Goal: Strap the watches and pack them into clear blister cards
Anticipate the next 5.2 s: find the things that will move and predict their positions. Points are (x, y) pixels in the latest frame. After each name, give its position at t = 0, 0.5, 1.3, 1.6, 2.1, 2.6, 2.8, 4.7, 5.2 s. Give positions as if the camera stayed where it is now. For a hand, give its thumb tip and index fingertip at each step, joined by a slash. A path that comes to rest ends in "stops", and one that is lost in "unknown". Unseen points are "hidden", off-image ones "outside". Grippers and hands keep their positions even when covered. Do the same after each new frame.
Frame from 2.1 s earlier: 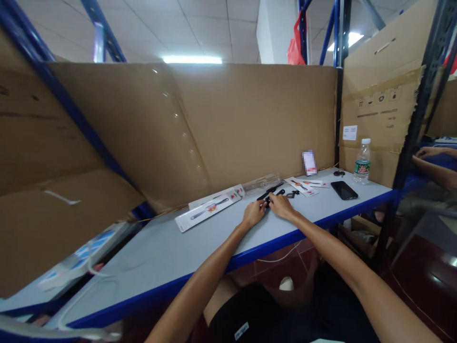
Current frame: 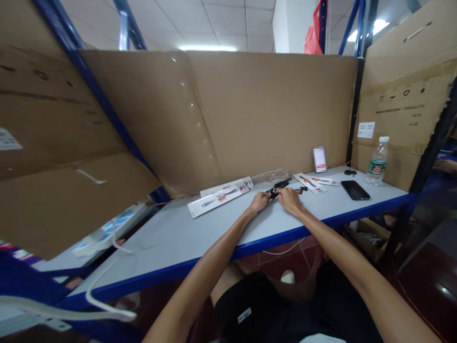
black smartwatch: (273, 193) (274, 194) (274, 194) (273, 194) (273, 195) (273, 196) (272, 195) (243, 183) (264, 192)
left hand: (275, 191)/(272, 201) (276, 192)/(271, 201) (275, 193)/(271, 201) (275, 193)/(271, 201) (275, 197)/(274, 199) (274, 197)/(274, 198) (274, 197)/(275, 197) (249, 186)/(250, 187) (266, 197)/(267, 197)

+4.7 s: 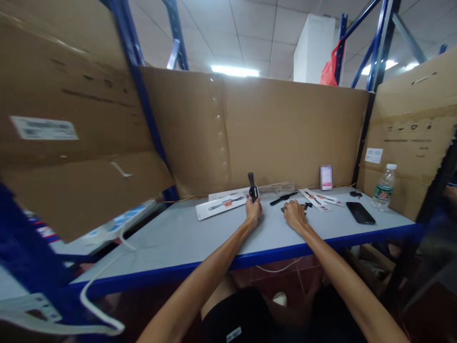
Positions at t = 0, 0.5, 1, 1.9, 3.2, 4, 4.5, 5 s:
black smartwatch: (253, 192) (272, 204) (276, 204) (282, 202) (285, 200) stops
white printed watch package: (226, 203) (226, 203) (226, 203) (226, 203) (228, 222) (272, 230) stops
left hand: (257, 196)/(257, 197) (271, 209)/(272, 209) (269, 212)/(273, 205) (267, 210)/(273, 206) (237, 229)/(238, 214) (293, 251)/(298, 225) (290, 247)/(296, 231) (291, 247)/(295, 233)
right hand: (288, 209)/(285, 211) (288, 209)/(286, 209) (286, 210)/(287, 211) (283, 211)/(284, 211) (285, 219)/(279, 221) (305, 242)/(307, 240) (305, 246)/(308, 249) (304, 246)/(303, 248)

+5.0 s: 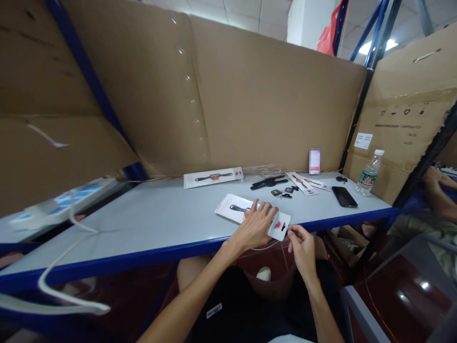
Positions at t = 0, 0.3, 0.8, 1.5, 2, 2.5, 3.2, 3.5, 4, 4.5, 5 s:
white printed watch package: (252, 216) (253, 214) (254, 214) (274, 208) (330, 208) (302, 188) stops
black smartwatch: hidden hidden hidden (235, 201) (230, 196) (230, 196) (227, 195) (225, 195) (220, 194) (224, 182) (255, 193)
clear plastic blister tray: hidden hidden hidden (232, 199) (230, 194) (230, 194) (224, 196) (222, 195) (207, 197) stops
left hand: (274, 230)/(278, 216) (277, 231)/(281, 212) (228, 199)/(225, 197) (208, 195)/(210, 193) (202, 191)/(198, 193) (208, 184)/(202, 180) (232, 199)/(229, 191) (232, 199)/(226, 192) (222, 197)/(224, 193) (230, 184)/(228, 183) (258, 181)/(267, 186)
right hand: (287, 228)/(285, 231) (283, 224)/(286, 234) (286, 222)/(289, 232) (308, 213)/(311, 223) (363, 232)/(362, 238) (332, 202)/(335, 202) (320, 233)/(316, 238) (315, 236)/(312, 240) (308, 242)/(305, 247) (300, 243)/(297, 250) (280, 203)/(277, 209)

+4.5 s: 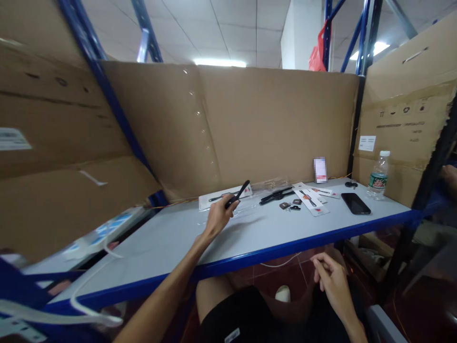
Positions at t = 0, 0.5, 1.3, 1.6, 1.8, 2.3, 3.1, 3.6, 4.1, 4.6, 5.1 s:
black smartwatch: (233, 200) (262, 208) (277, 205) (277, 207) (278, 207) (275, 210) stops
left hand: (238, 201)/(236, 201) (264, 196)/(273, 200) (285, 204)/(282, 210) (284, 206)/(281, 210) (284, 206)/(281, 214) (279, 203)/(277, 212) (276, 204)/(276, 211) stops
right hand: (311, 257)/(310, 265) (286, 216)/(285, 222) (281, 209)/(279, 214) (279, 211)/(280, 213) (280, 210)/(281, 215) (281, 212)/(278, 209) (284, 212)/(275, 211) stops

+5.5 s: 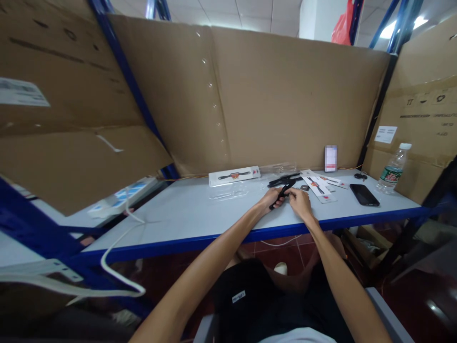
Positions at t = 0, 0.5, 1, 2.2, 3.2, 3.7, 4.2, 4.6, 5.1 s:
black smartwatch: (283, 192) (283, 192) (284, 193) (284, 194) (280, 188) (274, 185) (274, 203) (310, 204) (315, 188)
left hand: (284, 188)/(284, 194) (283, 188)/(285, 194) (285, 188)/(284, 195) (286, 189)/(286, 196) (280, 183)/(280, 189) (276, 186)/(270, 190) (267, 204)/(268, 206) (279, 206)/(285, 194) (272, 213)/(275, 205)
right hand: (292, 195)/(284, 192) (294, 196)/(286, 192) (294, 195)/(287, 191) (291, 194)/(287, 193) (299, 194)/(294, 190) (299, 204)/(296, 205) (294, 205)/(294, 196) (319, 210)/(319, 215) (319, 195)/(320, 194)

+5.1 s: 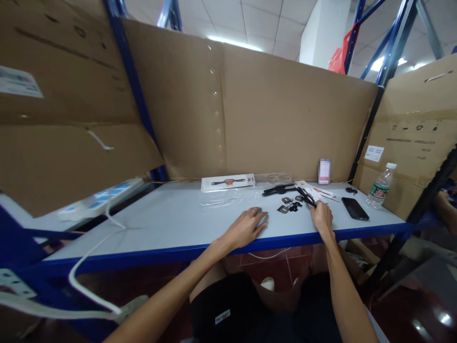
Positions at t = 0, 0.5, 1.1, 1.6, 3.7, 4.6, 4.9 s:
clear plastic blister tray: (221, 200) (212, 199) (220, 197) (233, 192) (272, 182) stops
white printed watch package: (228, 182) (228, 182) (228, 182) (228, 182) (198, 208) (256, 222) (264, 220)
left hand: (266, 223)/(269, 215) (244, 208)/(245, 201) (223, 203)/(219, 187) (231, 201)/(231, 186) (187, 217)/(196, 197) (255, 197)/(260, 196) (256, 236)/(262, 244)
right hand: (312, 206)/(314, 205) (313, 206)/(316, 207) (323, 209)/(322, 210) (323, 210)/(321, 211) (324, 210)/(322, 210) (273, 229)/(278, 241) (291, 224)/(292, 233)

